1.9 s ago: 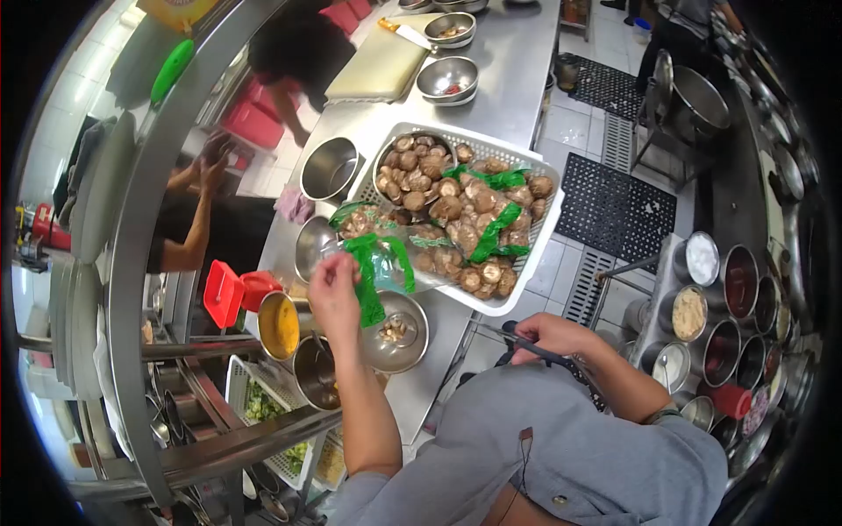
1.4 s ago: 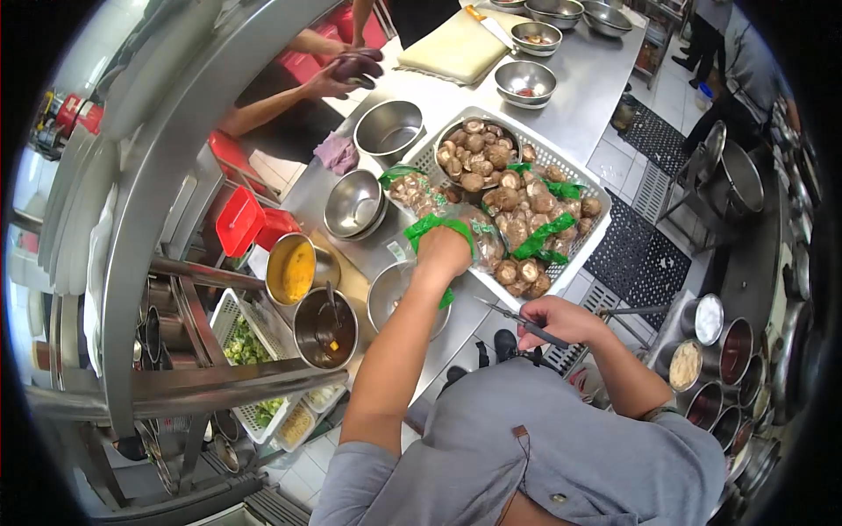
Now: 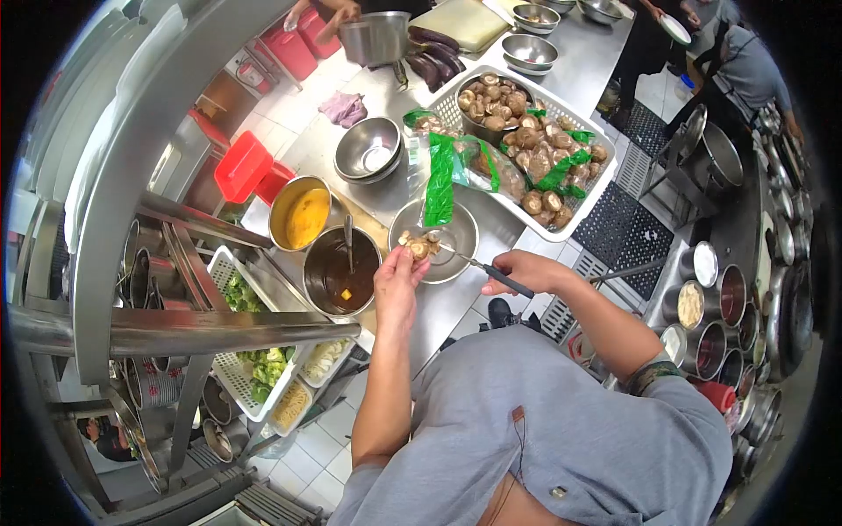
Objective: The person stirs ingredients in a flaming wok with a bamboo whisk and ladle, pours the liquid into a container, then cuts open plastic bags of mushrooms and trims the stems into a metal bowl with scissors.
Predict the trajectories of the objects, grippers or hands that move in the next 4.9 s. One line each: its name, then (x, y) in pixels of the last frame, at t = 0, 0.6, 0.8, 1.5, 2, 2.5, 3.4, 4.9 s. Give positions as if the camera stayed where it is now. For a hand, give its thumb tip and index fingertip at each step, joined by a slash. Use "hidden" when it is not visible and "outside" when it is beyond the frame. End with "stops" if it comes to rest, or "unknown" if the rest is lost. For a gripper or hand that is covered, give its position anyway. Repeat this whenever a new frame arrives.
black-handled kitchen scissors: (489, 271) (486, 273) (503, 279) (569, 267) (576, 257) (569, 251) (571, 267) (470, 271)
open clear plastic mushroom bag with green trim: (460, 168) (460, 168) (460, 168) (460, 168) (460, 168) (476, 147) (493, 157) (473, 158)
brown shiitake mushroom: (417, 249) (430, 244) (420, 242) (553, 100) hidden hidden hidden hidden
left hand: (407, 249)/(414, 242) (417, 246)/(419, 238) (408, 246)/(411, 235) (546, 89)/(542, 87) (458, 122)/(456, 119) (514, 155)/(514, 130) (505, 161)/(499, 141) (420, 258)/(429, 246)
right hand: (481, 290)/(502, 290) (477, 292)/(498, 290) (495, 297)/(514, 297) (559, 276)/(569, 283) (568, 270)/(576, 272) (566, 272)/(571, 273) (565, 286)/(566, 288) (463, 298)/(495, 282)

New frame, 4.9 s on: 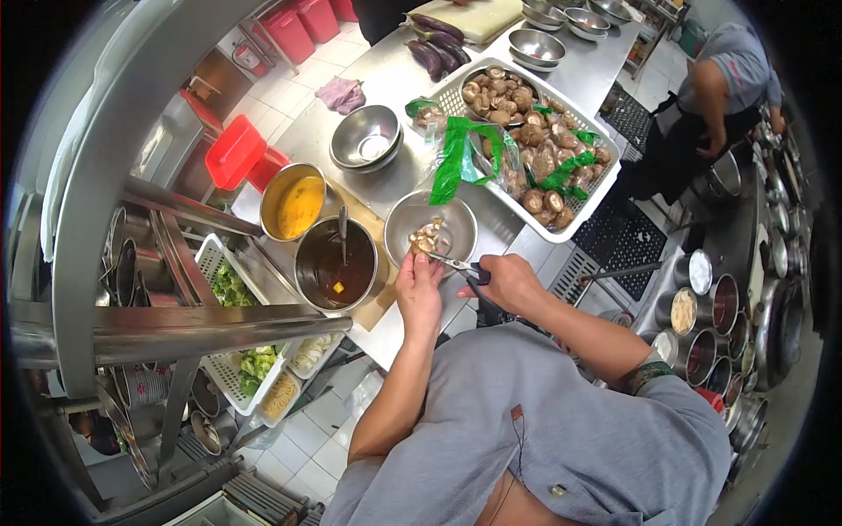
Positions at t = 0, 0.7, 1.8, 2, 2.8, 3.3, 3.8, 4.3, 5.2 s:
black-handled kitchen scissors: (468, 270) (471, 277) (536, 272) (552, 272) (577, 233) (546, 232) (481, 254) (472, 268) (463, 279)
brown shiitake mushroom: (424, 246) (421, 247) (499, 161) (568, 111) hidden hidden hidden hidden hidden
brown shiitake mushroom: hidden hidden hidden hidden hidden (463, 168) (432, 241) (422, 250) (428, 257)
left hand: (419, 254)/(427, 242) (413, 250)/(423, 242) (491, 160)/(489, 155) (564, 102)/(560, 105) (500, 163)/(495, 164) (461, 169)/(455, 166) (431, 246)/(430, 240) (419, 250)/(416, 247) (422, 258)/(420, 245)
right hand: (461, 297)/(494, 282) (458, 289)/(480, 296) (528, 290)/(543, 292) (540, 284)/(555, 289) (577, 257)/(572, 248) (540, 262)/(557, 247) (479, 286)/(507, 261) (468, 296)/(496, 278) (451, 297)/(480, 291)

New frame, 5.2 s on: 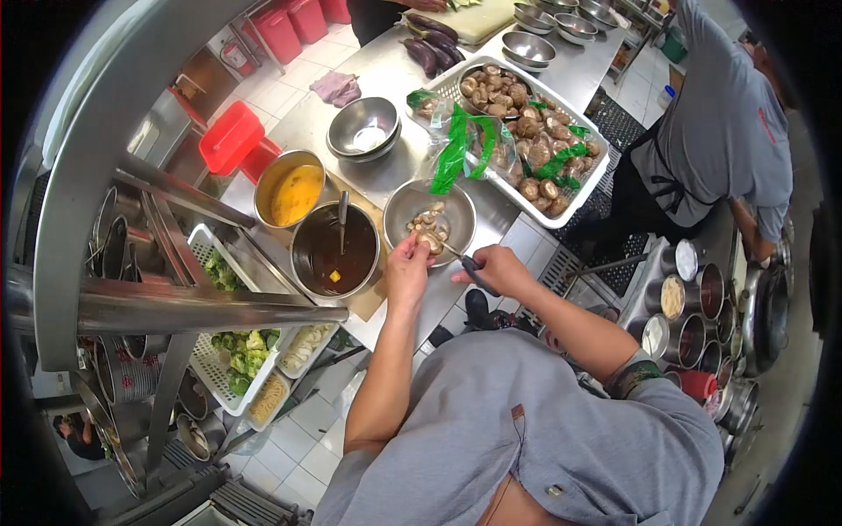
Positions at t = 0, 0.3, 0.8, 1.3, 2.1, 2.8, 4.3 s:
black-handled kitchen scissors: (466, 263) (482, 266) (538, 230) (596, 208) (578, 198) (584, 210) (544, 208)
brown shiitake mushroom: (429, 242) (430, 238) (492, 194) (500, 91) hidden hidden hidden
left hand: (424, 242)/(420, 231) (423, 241)/(421, 226) (485, 192)/(482, 181) (501, 87)/(484, 84) (483, 146)/(479, 143) (498, 148)/(495, 150) (464, 166)/(457, 160)
right hand: (454, 280)/(482, 275) (475, 283)/(492, 286) (535, 253)/(549, 248) (591, 223)/(599, 229) (577, 216)/(581, 216) (582, 228)/(585, 229) (538, 233)/(547, 226)

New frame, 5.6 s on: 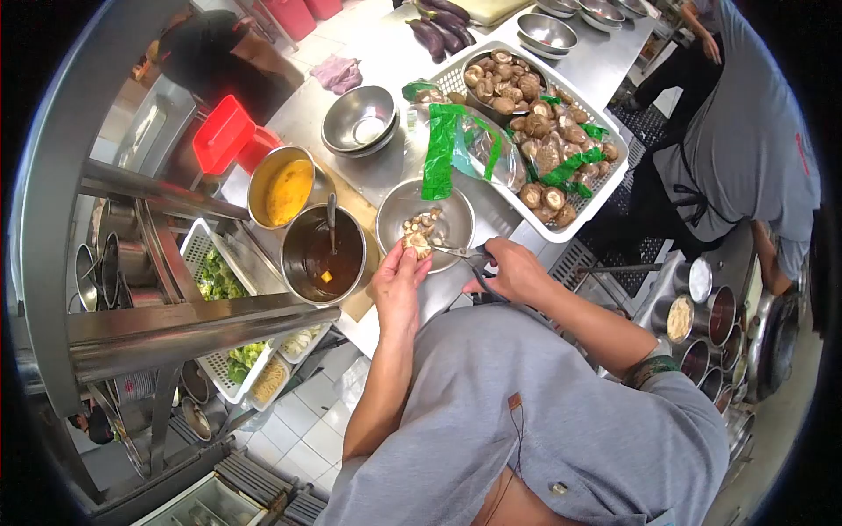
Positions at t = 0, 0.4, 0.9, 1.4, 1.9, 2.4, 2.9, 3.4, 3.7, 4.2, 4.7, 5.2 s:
black-handled kitchen scissors: (470, 255) (472, 251) (470, 261) (514, 263) (560, 268) (592, 220) (580, 203) (576, 195) (572, 200) (567, 212) (512, 239) (466, 248)
open clear plastic mushroom bag with green trim: (467, 147) (467, 147) (467, 147) (467, 147) (467, 147) (489, 131) (468, 119) (468, 149) (473, 148) (476, 154) (461, 155) (461, 155)
brown shiitake mushroom: (416, 246) (429, 251) (428, 258) (471, 194) hidden hidden hidden hidden hidden hidden hidden hidden
brown shiitake mushroom: hidden hidden hidden hidden hidden hidden hidden hidden hidden hidden (433, 213) (421, 238)
left hand: (411, 249)/(409, 237) (421, 251)/(422, 241) (421, 252)/(423, 245) (466, 197)/(460, 179) (542, 135)/(531, 119) (537, 147)/(515, 104) (495, 97)/(489, 100) (501, 159)/(493, 150) (487, 151)/(490, 132) (499, 165)/(494, 145) (435, 220)/(429, 201) (415, 245)/(412, 229)
right hand: (466, 290)/(494, 264) (468, 285)/(495, 256) (468, 291)/(495, 271) (508, 286)/(521, 280) (553, 283)/(560, 282) (589, 240)/(590, 240) (577, 219)/(578, 224) (574, 214)/(578, 222) (567, 219)/(574, 226) (559, 231)/(568, 233) (508, 273)/(529, 257) (468, 278)/(494, 249)

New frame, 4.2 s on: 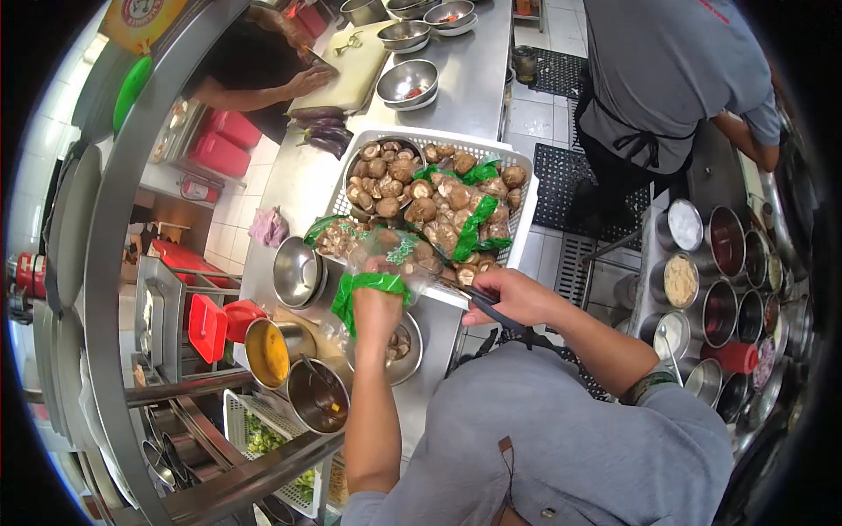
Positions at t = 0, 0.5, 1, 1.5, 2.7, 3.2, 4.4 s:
black-handled kitchen scissors: (471, 295) (430, 347) (407, 361) (423, 361) (364, 356) (406, 339) (491, 272)
open clear plastic mushroom bag with green trim: (384, 271) (370, 282) (370, 282) (370, 282) (356, 297) (363, 292) (398, 254)
brown shiitake mushroom: hidden (366, 348) (373, 364) (378, 365) (397, 385) (308, 262) hidden
left hand: (401, 277)/(389, 261) (367, 356)/(361, 338) (369, 374)/(366, 358) (371, 373)/(370, 361) (385, 390)/(386, 375) (297, 278)/(294, 268) (416, 256)/(409, 260)
right hand: (464, 324)/(485, 309) (434, 381)/(457, 351) (418, 385)/(431, 351) (424, 387)/(448, 362) (378, 367)/(382, 354) (416, 365)/(433, 350) (480, 292)/(495, 287)

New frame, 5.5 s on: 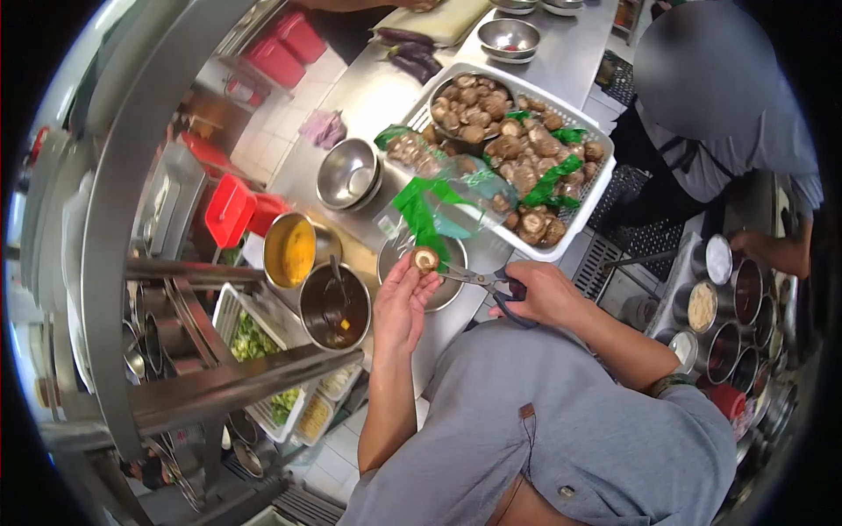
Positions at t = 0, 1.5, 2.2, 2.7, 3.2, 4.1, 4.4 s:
black-handled kitchen scissors: (487, 281) (463, 305) (530, 284) (568, 268) (572, 255) (492, 164) (475, 173)
open clear plastic mushroom bag with green trim: (447, 204) (447, 204) (447, 204) (474, 175) (452, 176) (441, 196) (432, 205)
brown shiitake mushroom: (425, 259) (409, 292) (463, 164) hidden hidden hidden hidden
left hand: (412, 267)/(417, 251) (397, 300)/(398, 283) (441, 181)/(436, 169) (479, 170)/(479, 161) (462, 164)/(458, 173) (447, 202)/(443, 208) (437, 207)/(433, 208)
right hand: (495, 315)/(519, 289) (462, 334)/(479, 316) (522, 308)/(538, 303) (561, 287)/(569, 286) (562, 276)/(570, 272) (492, 208)/(512, 190) (487, 198)/(497, 185)

